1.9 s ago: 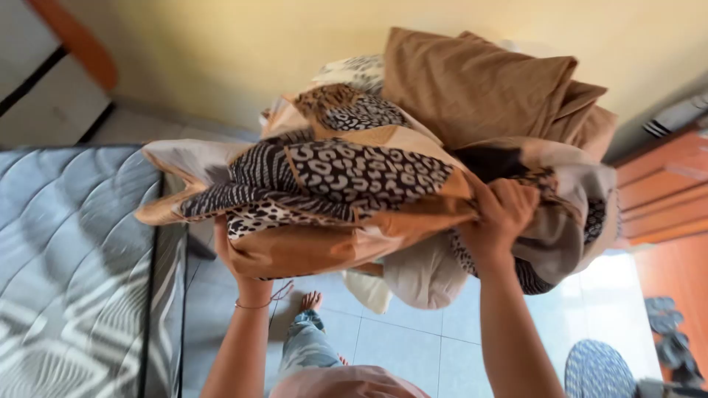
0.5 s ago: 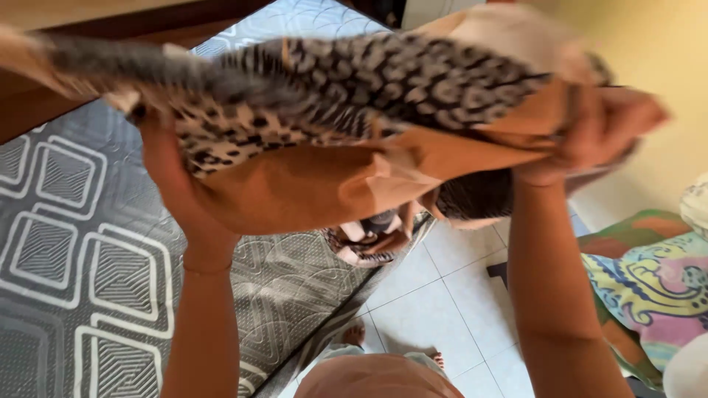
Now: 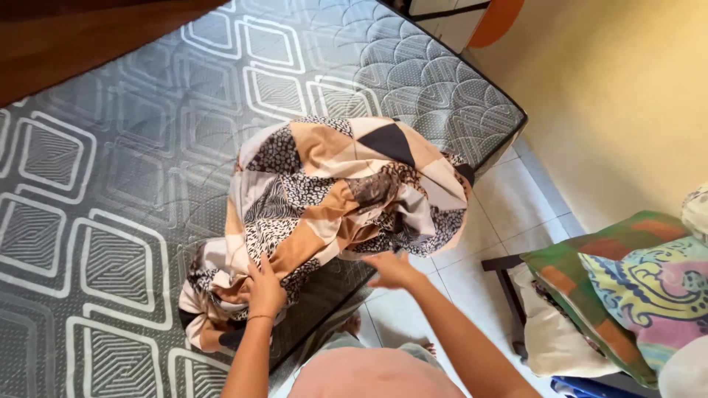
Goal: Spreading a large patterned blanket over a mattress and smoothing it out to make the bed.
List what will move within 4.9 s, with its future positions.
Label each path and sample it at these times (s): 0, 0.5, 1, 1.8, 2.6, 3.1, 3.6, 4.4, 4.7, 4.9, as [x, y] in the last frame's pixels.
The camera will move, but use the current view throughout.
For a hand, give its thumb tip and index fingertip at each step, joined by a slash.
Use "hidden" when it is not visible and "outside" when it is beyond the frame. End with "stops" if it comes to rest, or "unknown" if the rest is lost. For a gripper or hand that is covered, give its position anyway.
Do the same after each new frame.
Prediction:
brown patchwork animal-print bed sheet: [332, 216] [339, 202] [351, 205] [351, 206] [347, 222] [327, 232] [264, 266] [265, 262] [252, 263] [254, 265]
left hand: [275, 284]/[262, 251] [317, 268]/[311, 226] [298, 294]/[296, 289] [253, 269]/[255, 268] [260, 356]/[262, 353] [199, 352]/[202, 347] [38, 335]/[29, 336] outside outside outside
right hand: [367, 285]/[362, 257] [331, 290]/[335, 274] [356, 252]/[353, 248] [400, 270]/[406, 257] [380, 339]/[380, 312] [348, 336]/[355, 324] [319, 333]/[325, 331] outside outside outside

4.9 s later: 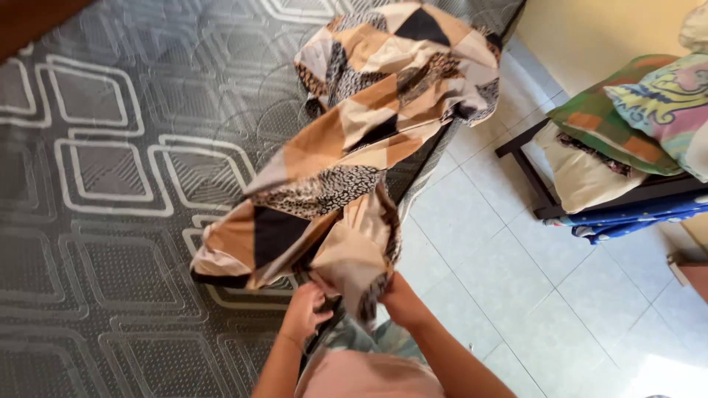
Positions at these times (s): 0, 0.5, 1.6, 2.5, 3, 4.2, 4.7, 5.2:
brown patchwork animal-print bed sheet: [354, 149] [361, 162] [334, 211] [290, 239] [296, 249] [193, 214] [171, 211] [163, 219]
left hand: [318, 284]/[320, 281] [310, 318]/[323, 303] outside/[109, 393] outside [120, 391]/[146, 378] outside outside outside
right hand: [367, 302]/[363, 296] [377, 370]/[372, 334] outside outside outside outside outside [242, 374]/[240, 365]

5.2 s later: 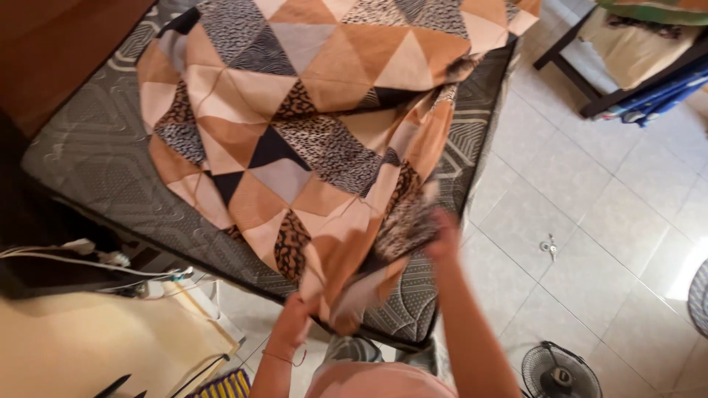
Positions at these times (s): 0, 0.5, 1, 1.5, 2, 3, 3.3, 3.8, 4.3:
brown patchwork animal-print bed sheet: [315, 127] [328, 142] [322, 148] [325, 141] [322, 139] [391, 111] [297, 127] stops
left hand: [329, 297]/[337, 293] [320, 295]/[320, 309] [364, 325]/[354, 332] [345, 293]/[350, 284] [412, 317]/[413, 311] [470, 202]/[463, 198] [477, 167]/[466, 164] [492, 125]/[480, 123] [515, 56]/[503, 51]
right hand: [434, 216]/[429, 211] [460, 278]/[461, 280] [427, 305]/[428, 291] [414, 313]/[408, 301] [457, 309]/[452, 299] [550, 248]/[543, 245] [555, 227]/[550, 223] [569, 172]/[564, 171] [584, 78]/[579, 80]

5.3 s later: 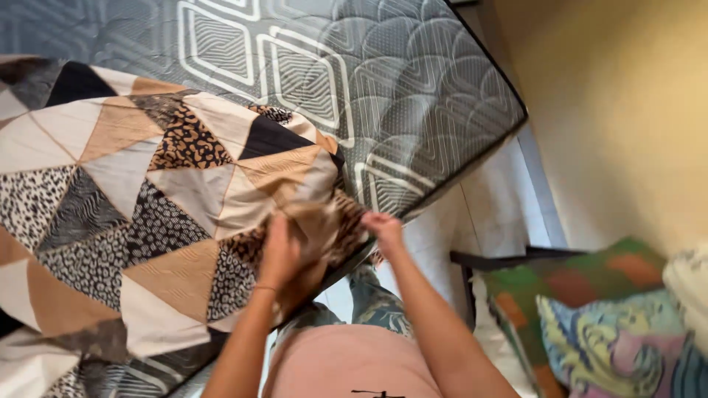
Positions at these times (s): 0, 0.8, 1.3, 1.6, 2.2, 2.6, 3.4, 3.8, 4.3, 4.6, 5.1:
brown patchwork animal-print bed sheet: [144, 221] [208, 203] [190, 183] [201, 160] [304, 170] [299, 184] [399, 106] [420, 113] [419, 117] [386, 122] outside
left hand: [289, 241]/[281, 213] [387, 216]/[390, 207] [370, 158]/[374, 157] [370, 121]/[369, 107] [470, 122]/[465, 132] [469, 135]/[474, 138] [501, 63]/[489, 72] [508, 66]/[503, 65] [526, 62]/[525, 57] [519, 70]/[510, 63] [519, 60]/[513, 60]
right hand: [366, 218]/[370, 212] [412, 204]/[400, 188] [399, 132]/[397, 140] [504, 48]/[495, 51] [496, 110]/[476, 97] [458, 117]/[448, 116] outside outside [492, 32]/[492, 49] [444, 62]/[439, 70] outside

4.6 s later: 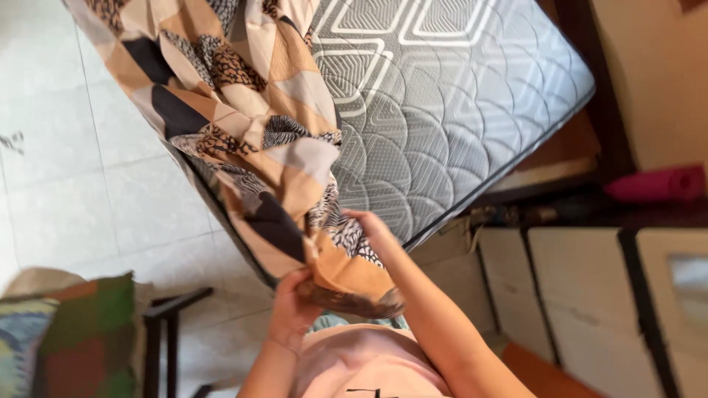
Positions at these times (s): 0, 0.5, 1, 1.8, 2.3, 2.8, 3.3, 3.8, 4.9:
brown patchwork animal-print bed sheet: [243, 111] [395, 126] [354, 145] [331, 139] [326, 145] [312, 158] [292, 163] [292, 137] [382, 81]
left hand: [310, 272]/[321, 265] [304, 255]/[303, 248] [275, 276]/[280, 264] [275, 343]/[276, 335] [332, 298]/[332, 302] [343, 299]/[345, 302] [287, 317]/[286, 320] [282, 286]/[267, 293] [501, 191]/[490, 201]
right hand: [345, 212]/[340, 210] [608, 149]/[622, 133] [511, 184]/[502, 182] [532, 166]/[532, 164] [491, 198]/[495, 199] [472, 199]/[481, 206] [445, 240]/[445, 246] [441, 224]/[442, 223] [545, 100]/[544, 99]

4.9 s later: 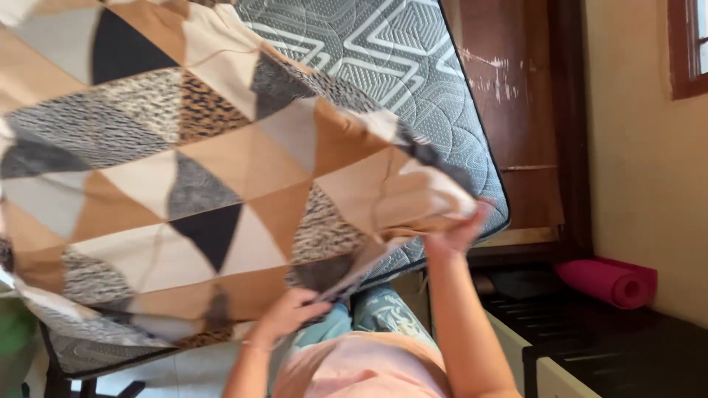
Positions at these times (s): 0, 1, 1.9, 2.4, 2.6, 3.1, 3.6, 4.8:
brown patchwork animal-print bed sheet: [199, 171] [183, 171] [165, 176] [180, 164] [187, 170] [248, 151] [367, 134] [405, 170]
left hand: [329, 307]/[312, 317] [260, 271]/[263, 266] [314, 241]/[326, 230] [288, 197]/[286, 203] [272, 179]/[274, 173] [356, 153]/[355, 149] [474, 142]/[488, 129] [491, 124]/[492, 113]
right hand: [423, 201]/[424, 199] [369, 274]/[370, 265] [351, 272]/[352, 266] [402, 263]/[399, 256] [417, 249]/[415, 243] [459, 259]/[457, 259] [511, 230]/[507, 234] [470, 240]/[467, 238]

